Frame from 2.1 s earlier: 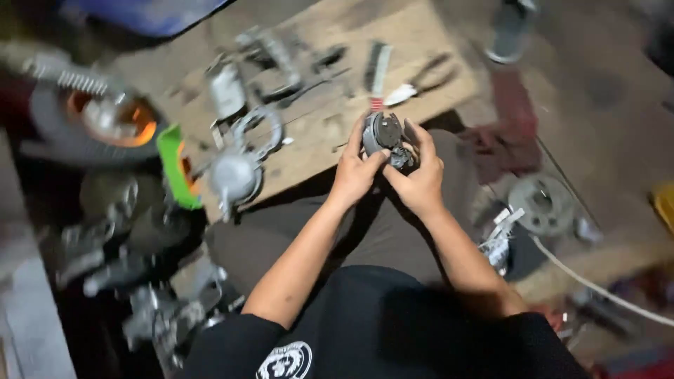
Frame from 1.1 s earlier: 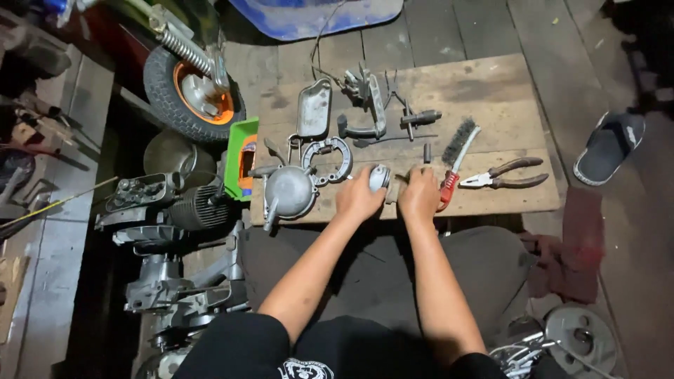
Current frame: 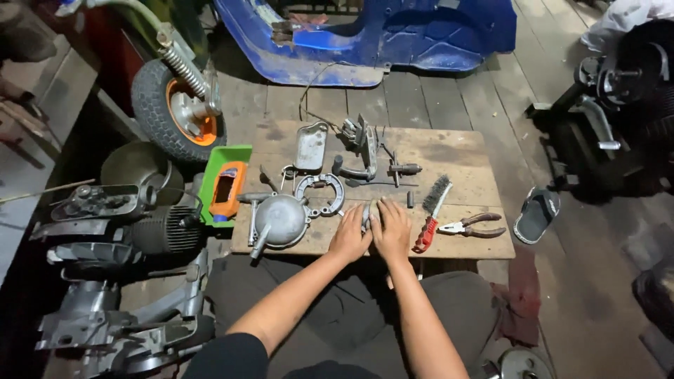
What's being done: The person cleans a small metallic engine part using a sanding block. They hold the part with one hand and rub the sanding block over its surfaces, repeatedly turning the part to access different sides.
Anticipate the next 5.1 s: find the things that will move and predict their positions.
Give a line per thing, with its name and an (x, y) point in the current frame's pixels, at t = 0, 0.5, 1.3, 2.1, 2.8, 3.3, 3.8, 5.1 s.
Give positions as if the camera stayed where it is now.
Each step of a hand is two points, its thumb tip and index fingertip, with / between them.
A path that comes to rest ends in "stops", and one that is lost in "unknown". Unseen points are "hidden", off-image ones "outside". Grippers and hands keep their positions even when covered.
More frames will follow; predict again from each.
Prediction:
brown piece of sandpaper: (375, 212) (373, 214) (373, 216) (383, 210) (391, 203) (375, 213) stops
left hand: (370, 230)/(361, 205) (356, 242)/(352, 204) (363, 235)/(360, 205) (356, 245)/(361, 191) (365, 236)/(370, 191) (361, 238)/(358, 204) (363, 232)/(362, 203) (360, 233)/(358, 223)
right hand: (372, 217)/(380, 202) (371, 218)/(379, 202) (368, 218)/(378, 206) (371, 223)/(391, 200) (379, 216)/(397, 197) (370, 220)/(381, 205) (370, 218)/(381, 204) (366, 226)/(369, 210)

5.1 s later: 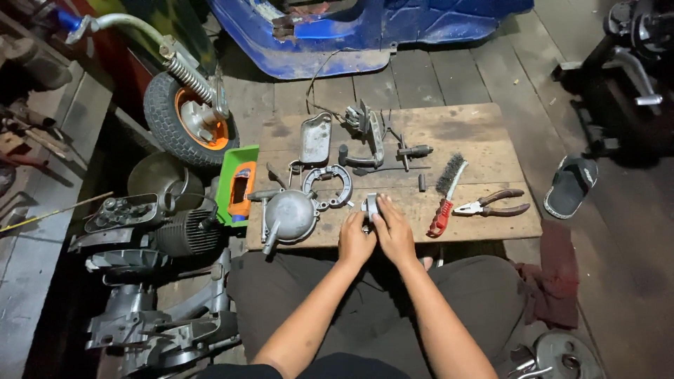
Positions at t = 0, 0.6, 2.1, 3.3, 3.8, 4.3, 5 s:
left hand: (371, 225)/(369, 215) (370, 217)/(368, 198) (369, 226)/(369, 218) (368, 227)/(369, 215) (371, 229)/(368, 218) (366, 229)/(370, 212) (371, 225)/(369, 210)
right hand: (376, 217)/(379, 200) (368, 214)/(377, 193) (356, 202)/(381, 181) (350, 200)/(377, 177) (371, 204)/(380, 185) (374, 208)/(386, 191) (377, 213)/(391, 195)

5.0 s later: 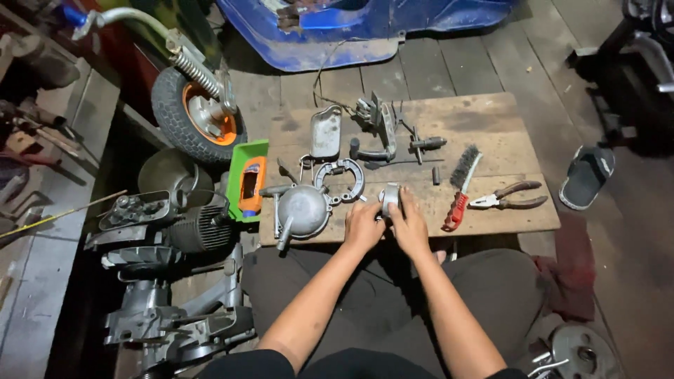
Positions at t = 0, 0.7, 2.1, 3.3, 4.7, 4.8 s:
right hand: (390, 206)/(404, 187) (389, 206)/(403, 188) (385, 210)/(405, 196) (386, 204)/(404, 193) (372, 214)/(394, 190) (372, 211)/(394, 187)

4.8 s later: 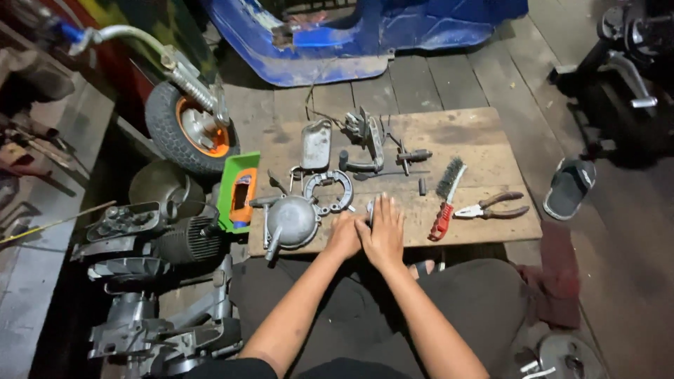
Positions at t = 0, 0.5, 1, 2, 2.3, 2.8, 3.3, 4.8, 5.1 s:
small gray metal piston: (371, 211) (372, 206) (375, 206) (378, 210) (373, 214) (364, 214) (347, 214) (360, 227) (363, 230)
brown piece of sandpaper: hidden hidden hidden (394, 211) (388, 212) (378, 216) (355, 215) (371, 230) (377, 232)
left hand: (361, 228)/(368, 217) (365, 233)/(366, 217) (371, 220)/(366, 214) (367, 215)/(358, 202) (355, 209)/(361, 207) (366, 216)/(362, 208) (342, 210)/(341, 203) (363, 230)/(361, 220) (367, 236)/(361, 222)
right hand: (358, 220)/(379, 196) (375, 211)/(387, 196) (382, 209)/(388, 198) (379, 211)/(386, 199) (369, 217)/(381, 199) (363, 225)/(377, 201) (353, 228)/(356, 206) (369, 241)/(374, 235) (374, 242)/(379, 237)

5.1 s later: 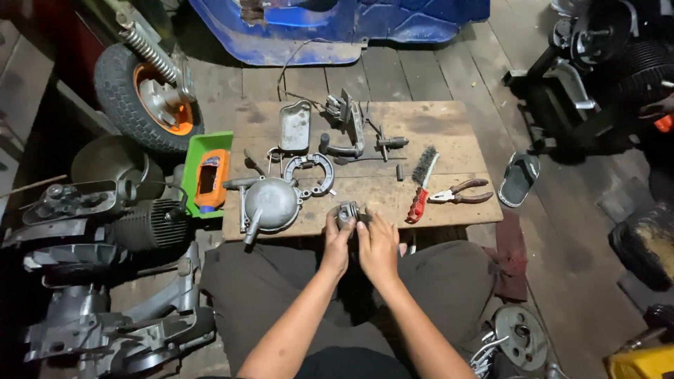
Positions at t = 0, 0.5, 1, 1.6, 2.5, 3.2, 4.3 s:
small gray metal piston: (347, 216) (350, 214) (353, 216) (352, 215) (353, 215) (354, 216) (347, 201)

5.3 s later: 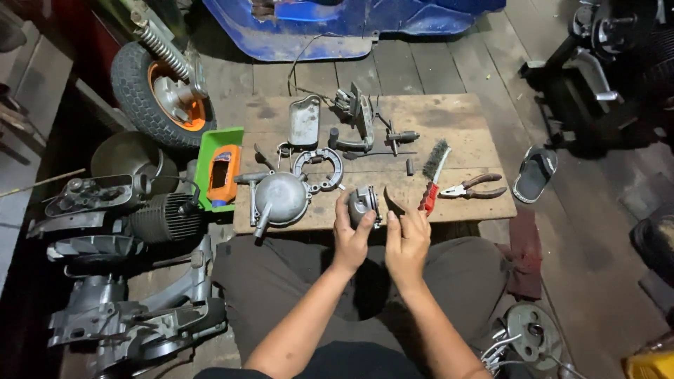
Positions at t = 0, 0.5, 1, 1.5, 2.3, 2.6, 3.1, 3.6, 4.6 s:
brown piece of sandpaper: (394, 202) (389, 205) (385, 204) (379, 203) (377, 203) (377, 205) (381, 203) (379, 198) (378, 198)
right hand: (392, 215)/(392, 205) (390, 225)/(411, 193) (387, 223)/(407, 191) (384, 222)/(398, 191) (382, 223)/(398, 191) (381, 223)/(398, 191) (382, 221)/(394, 190) (380, 219)/(394, 188) (378, 217)/(376, 202)

